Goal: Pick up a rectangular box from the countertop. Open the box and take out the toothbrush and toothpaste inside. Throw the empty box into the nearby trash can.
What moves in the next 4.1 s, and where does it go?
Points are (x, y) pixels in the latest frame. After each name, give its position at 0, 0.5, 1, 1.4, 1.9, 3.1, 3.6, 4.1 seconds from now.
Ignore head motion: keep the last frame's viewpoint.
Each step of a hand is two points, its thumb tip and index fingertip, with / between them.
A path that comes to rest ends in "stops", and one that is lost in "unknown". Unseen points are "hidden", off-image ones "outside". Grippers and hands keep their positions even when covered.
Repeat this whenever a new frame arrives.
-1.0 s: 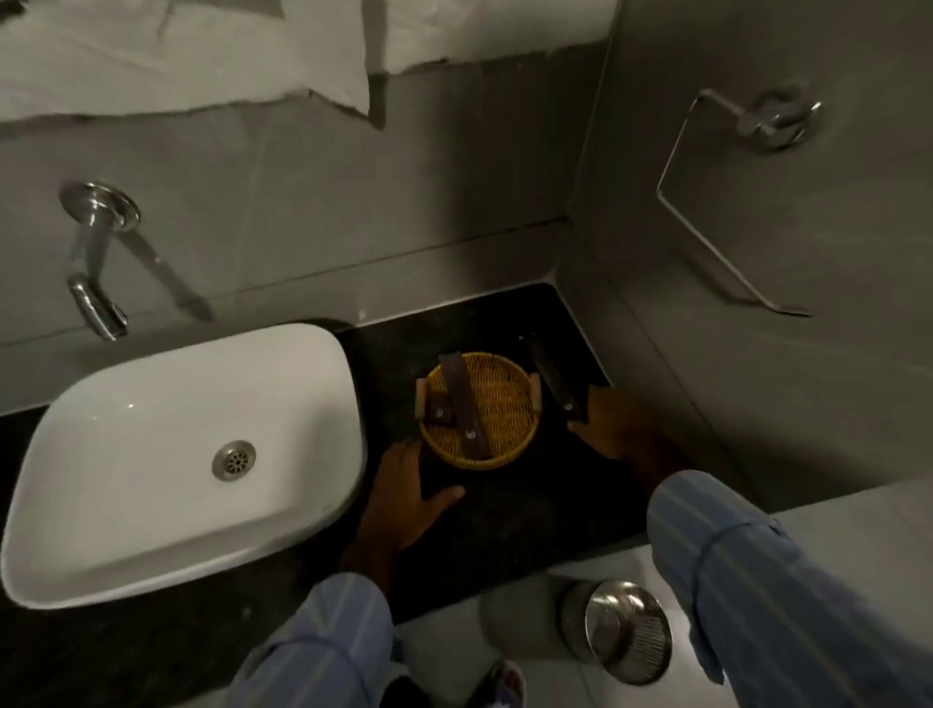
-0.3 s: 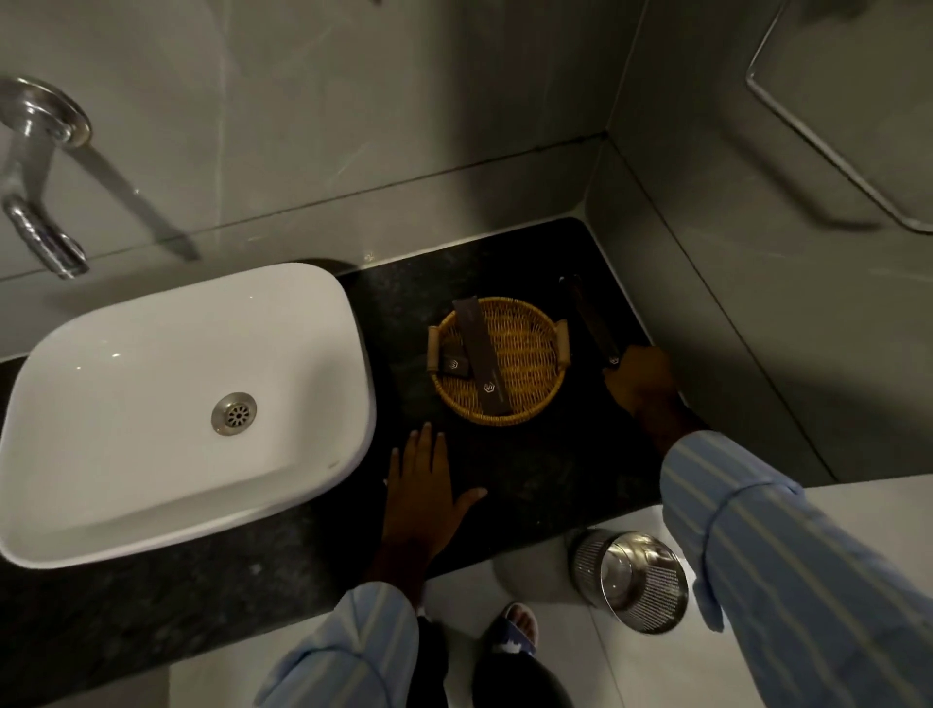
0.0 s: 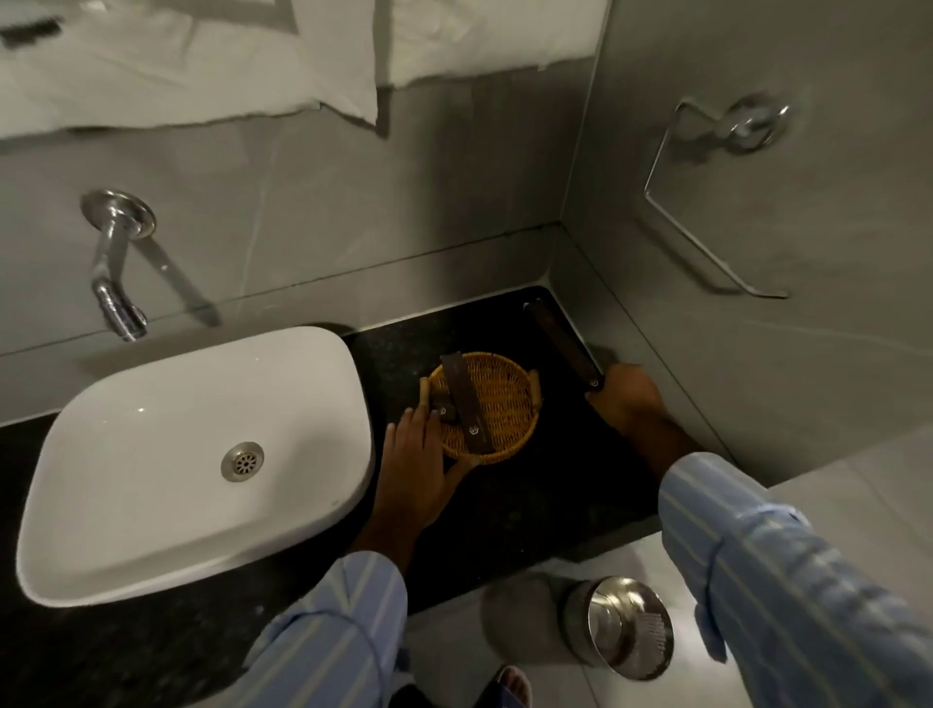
long dark brown box: (566, 345) (531, 298) (559, 187) (571, 139) (590, 88) outside outside (600, 317)
white toothbrush: hidden hidden hidden hidden hidden (466, 154) (424, 135) (527, 306)
small red and blue toothpaste tube: hidden hidden hidden hidden hidden (465, 130) (374, 165) (485, 315)
left hand: (475, 453)/(435, 406) (468, 244)/(464, 250) (454, 112)/(465, 110) (470, 14)/(475, 32) (454, 51)/(471, 55) (443, 139)/(454, 139) (360, 175)/(374, 175) (470, 329)/(474, 319)
right hand: (592, 394)/(608, 392) (581, 355)/(596, 327) (642, 278)/(640, 240) (646, 236)/(655, 180) (603, 89)/(580, 105) outside outside (617, 317)/(610, 324)

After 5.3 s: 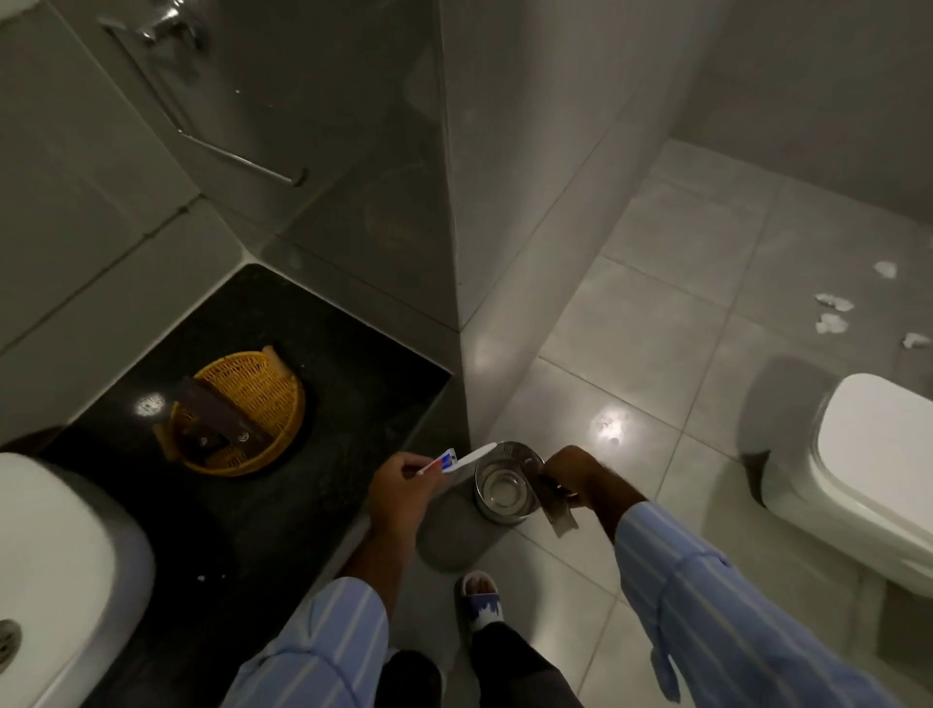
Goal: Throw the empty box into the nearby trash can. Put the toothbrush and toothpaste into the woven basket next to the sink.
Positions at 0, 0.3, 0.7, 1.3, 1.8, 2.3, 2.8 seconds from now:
long dark brown box: (547, 492) (536, 474) (501, 492) (501, 492) hidden hidden hidden
white toothbrush: (461, 461) (453, 462) (458, 451) (361, 389) (222, 371) (208, 375) (231, 381)
small red and blue toothpaste tube: (439, 463) (430, 464) (439, 445) (337, 374) (246, 352) (238, 361) (254, 368)
left hand: (442, 478)/(432, 469) (435, 479)/(426, 468) (437, 452)/(432, 442) (327, 390)/(316, 356) (183, 351)/(186, 342) (183, 356)/(175, 345) (210, 363)/(205, 352)
right hand: (541, 473)/(542, 481) (547, 465)/(547, 471) (453, 406)/(457, 407) (345, 374)/(313, 338) (240, 346)/(215, 329) (232, 346)/(226, 338) (243, 360)/(241, 358)

